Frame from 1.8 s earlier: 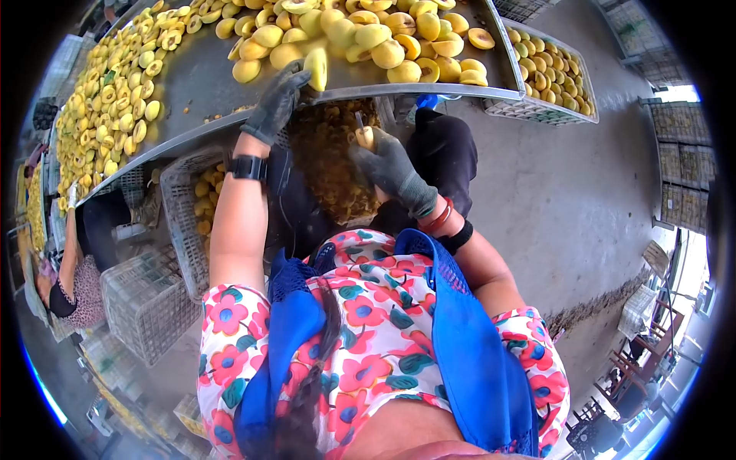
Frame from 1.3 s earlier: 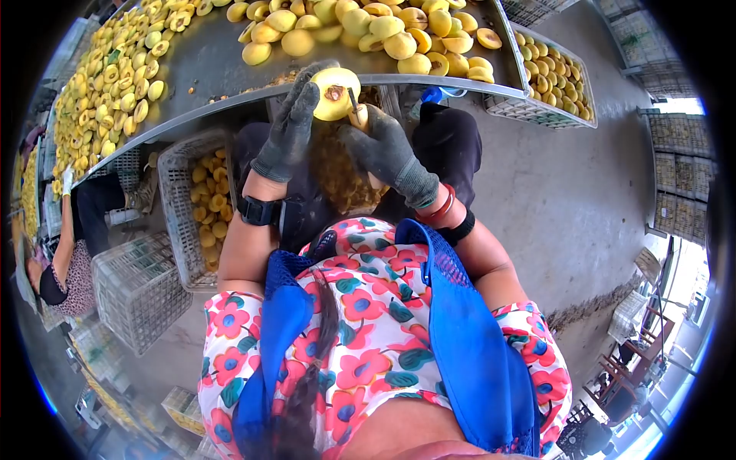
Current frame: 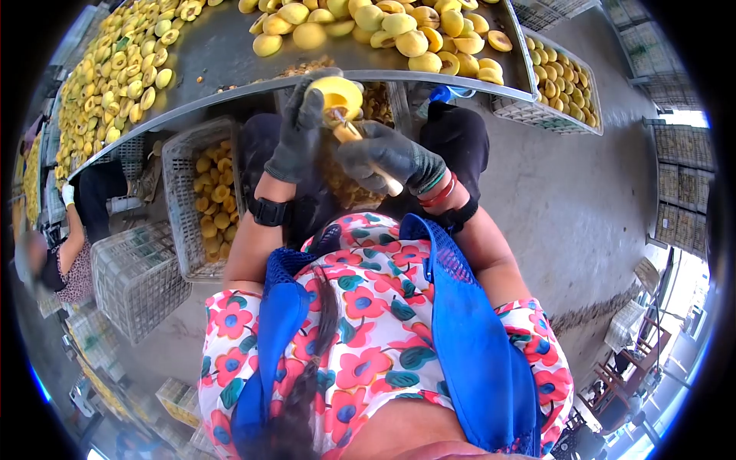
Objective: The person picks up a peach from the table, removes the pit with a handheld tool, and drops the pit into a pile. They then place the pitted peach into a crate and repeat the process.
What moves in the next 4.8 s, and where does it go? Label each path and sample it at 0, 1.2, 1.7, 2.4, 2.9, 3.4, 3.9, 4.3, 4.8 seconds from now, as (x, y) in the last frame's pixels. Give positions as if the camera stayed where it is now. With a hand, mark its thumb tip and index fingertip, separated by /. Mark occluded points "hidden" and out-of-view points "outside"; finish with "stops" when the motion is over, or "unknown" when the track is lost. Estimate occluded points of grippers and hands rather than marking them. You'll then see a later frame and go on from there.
wooden-handled pitting tool: (347, 133) (398, 119) (387, 89) (364, 99) (354, 107) (351, 107) (350, 112) (345, 120) (341, 150)
yellow peach half: hidden (379, 50) (332, 61) (318, 76) (329, 77) (330, 78) (331, 84) (329, 90) (302, 107)
left hand: (317, 90)/(333, 75) (373, 54)/(382, 39) (354, 80)/(333, 23) (322, 94)/(306, 48) (327, 88)/(316, 60) (333, 88)/(323, 62) (336, 96)/(326, 68) (328, 96)/(327, 71) (294, 102)/(309, 81)
right hand: (339, 156)/(344, 162) (384, 131)/(386, 125) (370, 95)/(364, 93) (348, 117)/(352, 92) (336, 124)/(334, 109) (334, 121)/(331, 105) (331, 126)/(327, 118) (331, 144)/(331, 138) (341, 175)/(340, 173)

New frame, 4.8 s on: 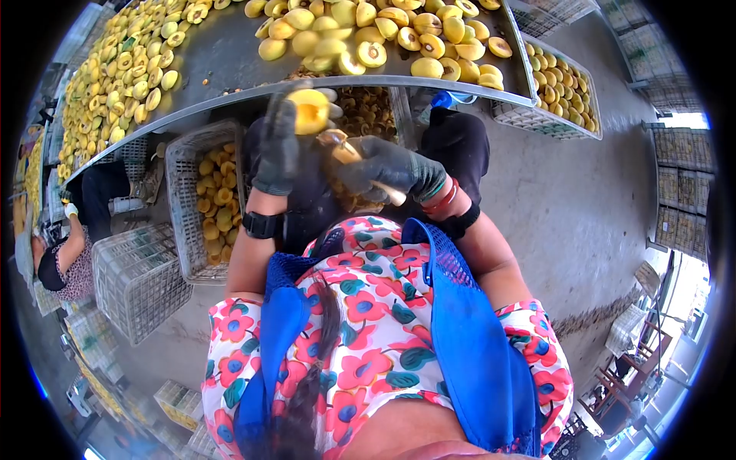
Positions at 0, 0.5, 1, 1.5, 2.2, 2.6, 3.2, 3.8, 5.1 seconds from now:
wooden-handled pitting tool: (346, 153) (357, 155) (381, 138) (397, 117) (380, 122) (376, 122) (371, 121) (368, 142) (354, 145)
yellow peach half: (371, 53) (371, 53) (374, 54) (381, 57) (358, 96) (358, 94) (359, 95) (362, 111) hidden
left hand: (301, 105)/(316, 85) (189, 145)/(175, 137) (368, 55)/(354, 41) (379, 61)/(370, 42) (358, 94)/(355, 79) (361, 95)/(349, 77) (361, 99)/(349, 79) (359, 113)/(367, 94) (207, 229)/(201, 239)
right hand: (345, 177)/(345, 175) (354, 176)/(354, 167) (373, 158)/(372, 147) (382, 129)/(394, 117) (365, 137)/(363, 126) (367, 137)/(365, 122) (358, 135)/(360, 121) (359, 161)/(362, 165) (343, 158)/(348, 142)

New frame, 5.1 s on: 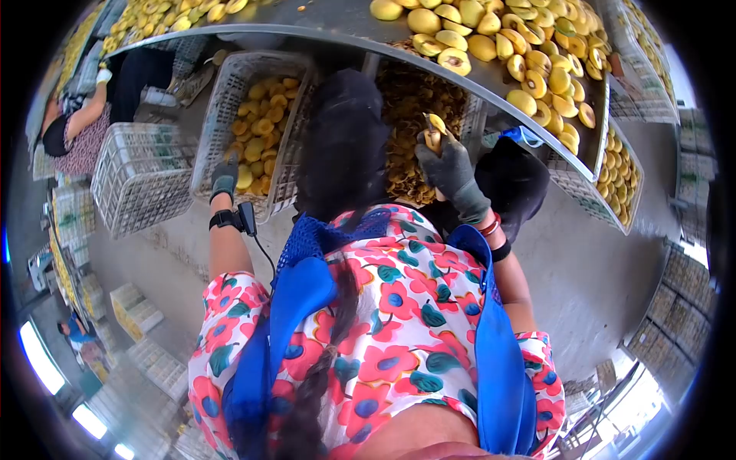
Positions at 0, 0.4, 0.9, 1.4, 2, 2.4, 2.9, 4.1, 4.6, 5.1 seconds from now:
wooden-handled pitting tool: (434, 138) (430, 136) (451, 134) (456, 132) (482, 122) (476, 126) (471, 127) (441, 140) (429, 149) (427, 146)
yellow peach half: (454, 61) (454, 61) (461, 69) (466, 69) (485, 86) (484, 100) (481, 102) (455, 110) hidden hidden
left hand: (235, 153)/(223, 159) (403, 39)/(401, 28) (459, 65)/(446, 50) (467, 71)/(454, 47) (488, 87)/(477, 65) (480, 96)/(480, 77) (477, 102)/(478, 79) (439, 91)/(450, 89) (244, 80)/(238, 76) (426, 42)/(408, 22)
right hand: (419, 145)/(429, 133) (418, 147)/(431, 138) (440, 144)/(451, 135) (444, 141)/(452, 133) (466, 127)/(482, 120) (460, 132)/(472, 122) (454, 138)/(450, 128) (429, 158)/(427, 158) (418, 163)/(415, 158) (418, 156)/(422, 153)

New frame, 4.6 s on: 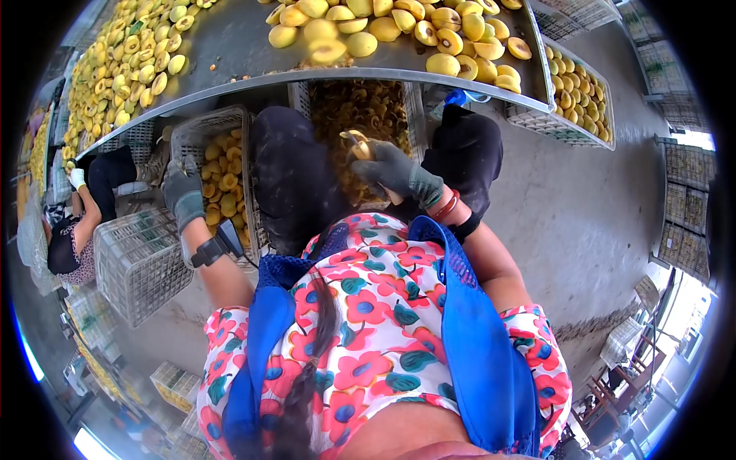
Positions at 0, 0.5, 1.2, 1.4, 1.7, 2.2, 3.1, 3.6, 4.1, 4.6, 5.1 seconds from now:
wooden-handled pitting tool: (362, 152) (364, 148) (366, 129) (372, 125) (371, 127) (371, 124) (369, 125) (361, 146) (369, 142) (383, 137) (379, 121)
yellow peach half: (327, 51) (327, 49) (333, 78) (340, 95) (341, 102) (350, 104) (353, 106) (305, 102) hidden hidden hidden
yellow peach half: (361, 44) (361, 44) (361, 44) (361, 44) (361, 44) (361, 44) (361, 44) (361, 44) (361, 44) (366, 43) (346, 72)
left hand: (185, 154)/(180, 152) (331, 50)/(310, 37) (337, 80)/(335, 73) (345, 97)/(341, 84) (339, 95)/(338, 86) (351, 102)/(346, 83) (356, 105)/(355, 83) (293, 88)/(312, 76) (229, 99)/(213, 89) (370, 48)/(363, 35) (328, 91)/(334, 65)
right hand: (355, 170)/(353, 166) (359, 161)/(364, 156) (357, 145)/(353, 127) (360, 140)/(358, 134) (358, 138)/(356, 126) (358, 136)/(354, 124) (358, 144)/(352, 144) (353, 168)/(350, 166) (361, 156)/(363, 153) (373, 152)/(374, 145) (368, 132)/(375, 129)

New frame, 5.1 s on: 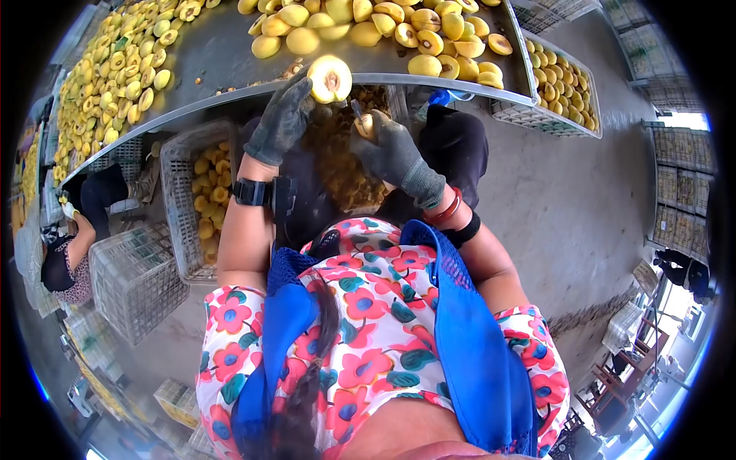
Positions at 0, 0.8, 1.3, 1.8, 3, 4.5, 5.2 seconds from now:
wooden-handled pitting tool: (365, 125) (364, 125) (360, 126) (355, 134) (341, 152) (355, 127) (389, 108)
yellow peach half: (329, 79) (343, 104) (340, 102) (340, 108) (286, 110) hidden hidden
large yellow peach half: (302, 40) (302, 40) (302, 40) (302, 40) (302, 40) (316, 68) (337, 108)
left hand: (313, 99)/(317, 73) (342, 102)/(338, 85) (344, 107)/(335, 85) (342, 110)/(338, 89) (262, 98)/(288, 88) (288, 77)/(311, 63) (320, 103)/(327, 87)
right hand: (354, 137)/(361, 134) (346, 137)/(343, 134) (346, 141)/(343, 145) (345, 149)/(346, 157) (332, 172)/(331, 172) (343, 144)/(347, 137) (364, 110)/(378, 96)

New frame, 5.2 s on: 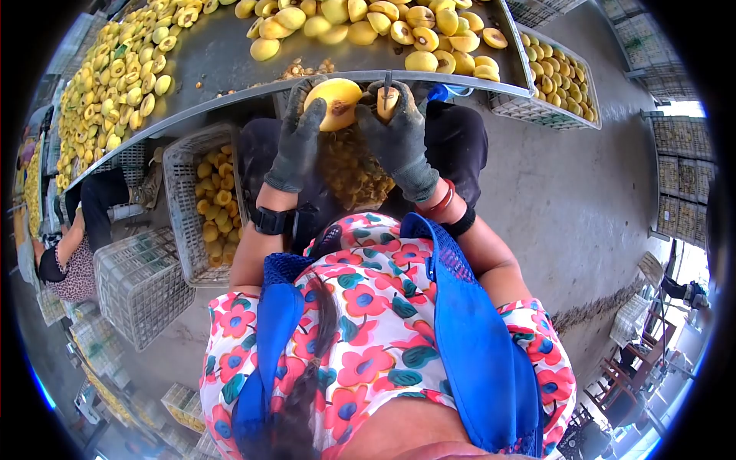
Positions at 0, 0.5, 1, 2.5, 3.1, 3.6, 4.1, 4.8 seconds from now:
wooden-handled pitting tool: (386, 102) (392, 104) (361, 118) (348, 138) stops
large yellow peach half: (335, 103) (344, 98) (324, 93) (333, 108) (336, 107) (296, 107) (197, 183) hidden
left hand: (319, 100)/(325, 84) (340, 103)/(334, 86) (315, 94)/(309, 76) (335, 114)/(328, 89) (327, 106)/(338, 90) (261, 101)/(298, 93) (185, 186)/(190, 176) (197, 144)/(184, 141)
right hand: (362, 106)/(376, 91) (369, 108)/(381, 90) (345, 131)/(359, 112) (336, 161)/(343, 162) (341, 163)/(341, 166) (337, 169)/(338, 167) (337, 161)/(340, 162) (337, 157)/(338, 155)

